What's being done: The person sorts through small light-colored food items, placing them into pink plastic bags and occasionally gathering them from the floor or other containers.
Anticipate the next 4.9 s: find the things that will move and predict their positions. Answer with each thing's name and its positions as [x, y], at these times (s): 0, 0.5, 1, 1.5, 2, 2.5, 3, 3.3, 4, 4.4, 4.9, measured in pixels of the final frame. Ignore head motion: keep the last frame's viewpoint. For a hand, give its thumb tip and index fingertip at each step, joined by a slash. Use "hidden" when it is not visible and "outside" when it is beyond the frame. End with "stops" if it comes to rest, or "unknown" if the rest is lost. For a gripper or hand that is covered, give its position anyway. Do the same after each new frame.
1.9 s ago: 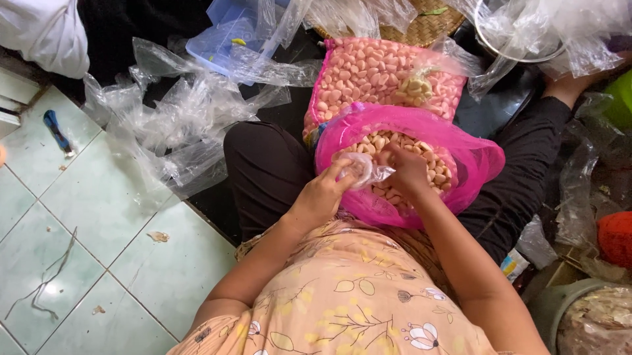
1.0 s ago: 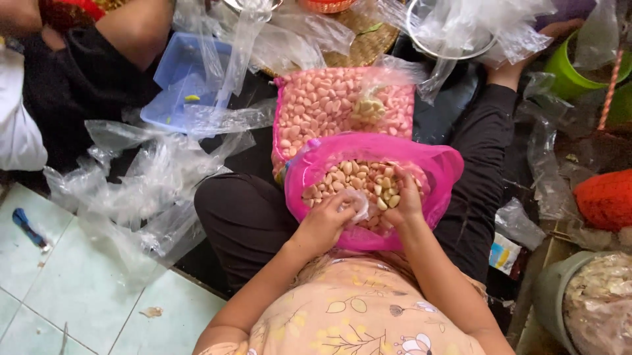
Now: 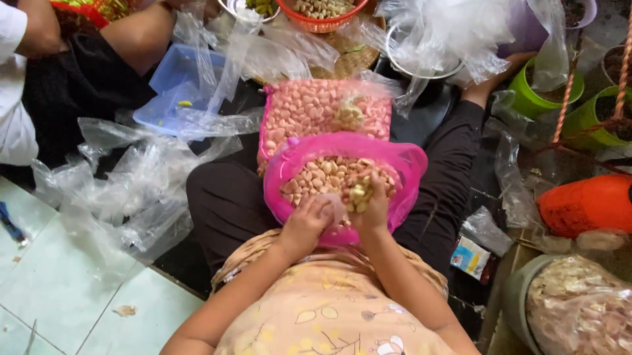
small clear plastic bag: [333, 207] [337, 209] [335, 207] [326, 195] [326, 200] [337, 203] [342, 209] [335, 213] [334, 210] [333, 207] [336, 185]
handful of garlic cloves: [359, 194] [346, 202] [347, 202] [369, 187] [350, 208] [364, 199] [364, 198] [344, 190] [347, 193] [345, 191] [350, 170]
left hand: [327, 220]/[332, 214] [334, 233]/[349, 219] [336, 228]/[338, 222] [332, 213]/[331, 199] [329, 221]/[337, 210] [326, 220]/[336, 206] [335, 219]/[343, 208] [334, 220]/[343, 212] [335, 223]/[345, 215] [337, 219]/[340, 214] [339, 200]/[342, 198]
right hand: [377, 170]/[362, 177] [354, 190]/[348, 190] [347, 194]/[343, 194] [362, 179]/[359, 178] [343, 213]/[331, 203] [358, 209]/[353, 201] [363, 187]/[360, 181] [341, 179]/[338, 175] [339, 183]/[334, 180] [337, 176]/[336, 179] [354, 145]/[352, 150]

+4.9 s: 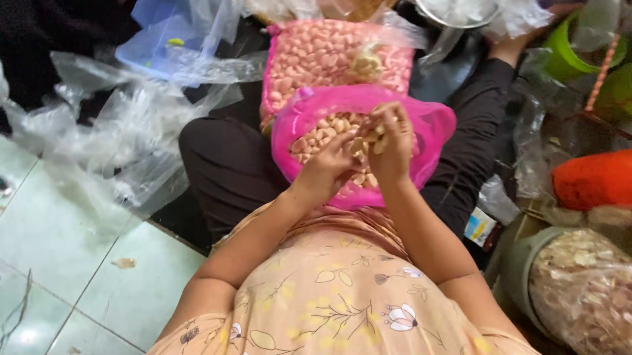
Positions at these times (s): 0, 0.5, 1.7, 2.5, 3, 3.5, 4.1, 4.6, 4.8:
small clear plastic bag: [357, 154] [354, 149] [336, 127] [343, 140] [346, 139] [355, 144] stops
handful of garlic cloves: hidden hidden hidden hidden [378, 146] [381, 117] [362, 132] [361, 141] hidden
left hand: [359, 171]/[362, 169] [358, 167]/[360, 164] [327, 144]/[333, 136] [338, 157]/[340, 150] [335, 157]/[343, 156] [350, 159]/[357, 159] [349, 166]/[353, 163] stops
right hand: [384, 110]/[380, 116] [387, 116]/[359, 119] [333, 170]/[348, 144] [354, 158]/[359, 140] [391, 124]/[384, 134] [403, 100]/[377, 98] [386, 110]/[368, 114] [409, 105]/[382, 111] [430, 100]/[405, 107]

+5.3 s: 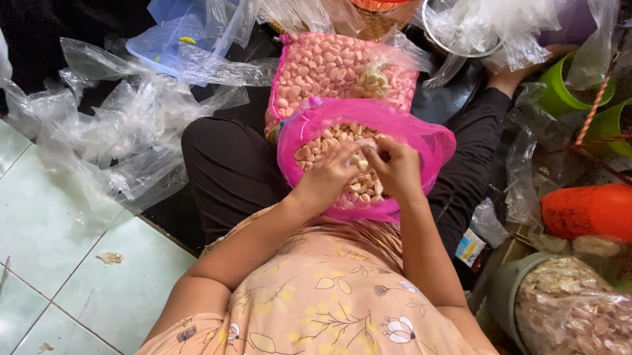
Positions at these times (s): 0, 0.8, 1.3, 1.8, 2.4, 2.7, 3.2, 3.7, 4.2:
small clear plastic bag: [361, 159] [359, 157] [353, 195] [376, 198] [373, 174] [339, 155] [348, 188] stops
left hand: [355, 173]/[357, 173] [355, 170]/[351, 166] [368, 205]/[364, 213] [353, 220]/[351, 211] [346, 183]/[348, 205] [331, 169]/[334, 176] [341, 181]/[344, 176] [342, 190]/[347, 189] [346, 192]/[346, 188]
right hand: [364, 153]/[373, 159] [389, 141]/[371, 138] [366, 169]/[374, 183] [377, 209]/[376, 185] [340, 198]/[351, 199] [347, 202]/[346, 201] [353, 179]/[351, 179] [343, 173]/[352, 168] [344, 171]/[345, 168]

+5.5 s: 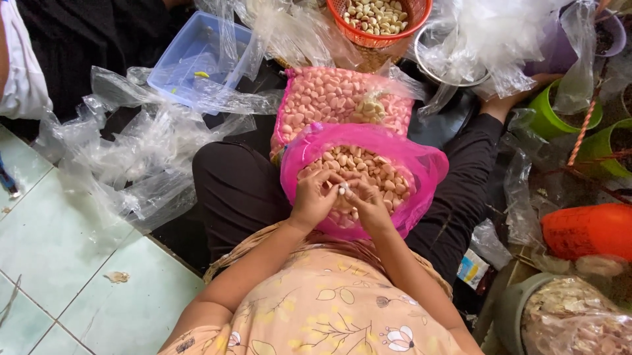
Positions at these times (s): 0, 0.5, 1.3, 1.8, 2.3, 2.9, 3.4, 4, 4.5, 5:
small clear plastic bag: [343, 201] [343, 199] [373, 101] [321, 101] stops
bunch of clear plastic bags: [489, 37] [489, 37] [489, 37] [489, 37] [489, 37] [498, 41] [478, 57] [494, 81] [496, 127] [479, 191]
left hand: [339, 189]/[343, 186] [338, 195]/[345, 193] [318, 186]/[320, 180] [254, 139]/[255, 133] [261, 144]/[259, 138] [258, 153]/[258, 148] [262, 151]/[260, 146] [259, 163]/[255, 157] [247, 156]/[243, 151] [245, 162]/[239, 155]
right hand: [343, 190]/[342, 187] [343, 183]/[343, 186] [396, 109]/[408, 87] [456, 181]/[484, 160] [434, 71]/[469, 24] [492, 89]/[497, 90] [477, 116]/[506, 100] [519, 118]/[533, 118] [488, 167]/[486, 164] [473, 230]/[497, 206]

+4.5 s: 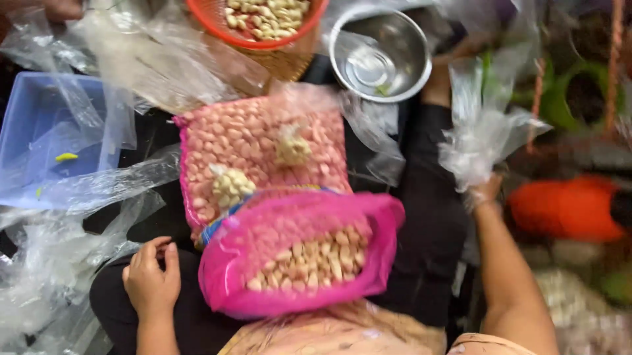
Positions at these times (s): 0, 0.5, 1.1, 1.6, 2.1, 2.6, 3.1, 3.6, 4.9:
small clear plastic bag: hidden hidden hidden hidden hidden [332, 315] [294, 256] [236, 283] [265, 294]
bunch of clear plastic bags: [484, 133] [459, 233] [484, 312] stops
loose clear plastic bag: [378, 118] [378, 118] [406, 136] [492, 179] hidden hidden hidden hidden hidden
left hand: [171, 247]/[166, 239] [164, 263]/[156, 253] [171, 278]/[163, 262] [168, 284]/[159, 272] [189, 292]/[183, 282] outside/[295, 298] [195, 320]/[175, 305] [250, 339]/[246, 340] [259, 311]/[253, 307]
right hand: [480, 172]/[477, 167] [458, 277]/[486, 244] [387, 152]/[397, 121] [546, 165]/[552, 151] [476, 346]/[480, 326] [353, 336]/[354, 342] [360, 298]/[358, 299] [267, 335]/[281, 347] [270, 320]/[277, 307]

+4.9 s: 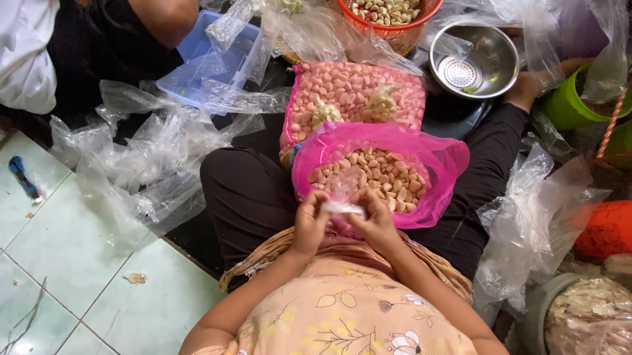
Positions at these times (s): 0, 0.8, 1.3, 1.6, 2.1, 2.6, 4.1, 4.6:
small clear plastic bag: [343, 195] [350, 205] [365, 223] [357, 218] [346, 204] [339, 198] [362, 184] [368, 188]
handful of garlic cloves: hidden hidden hidden hidden hidden hidden [417, 173] [385, 172]
left hand: [335, 212]/[333, 203] [345, 226]/[351, 221] [358, 243]/[361, 239] [347, 234]/[357, 229] [336, 225]/[348, 218] [333, 220]/[336, 215] [356, 196]/[361, 191] [371, 201]/[369, 194]
right hand: [344, 218]/[352, 206] [355, 224]/[356, 217] [346, 176]/[345, 164] [313, 164]/[331, 156] [329, 177]/[339, 151] [346, 193]/[348, 184] [434, 148]/[419, 169] [400, 157]/[388, 149]

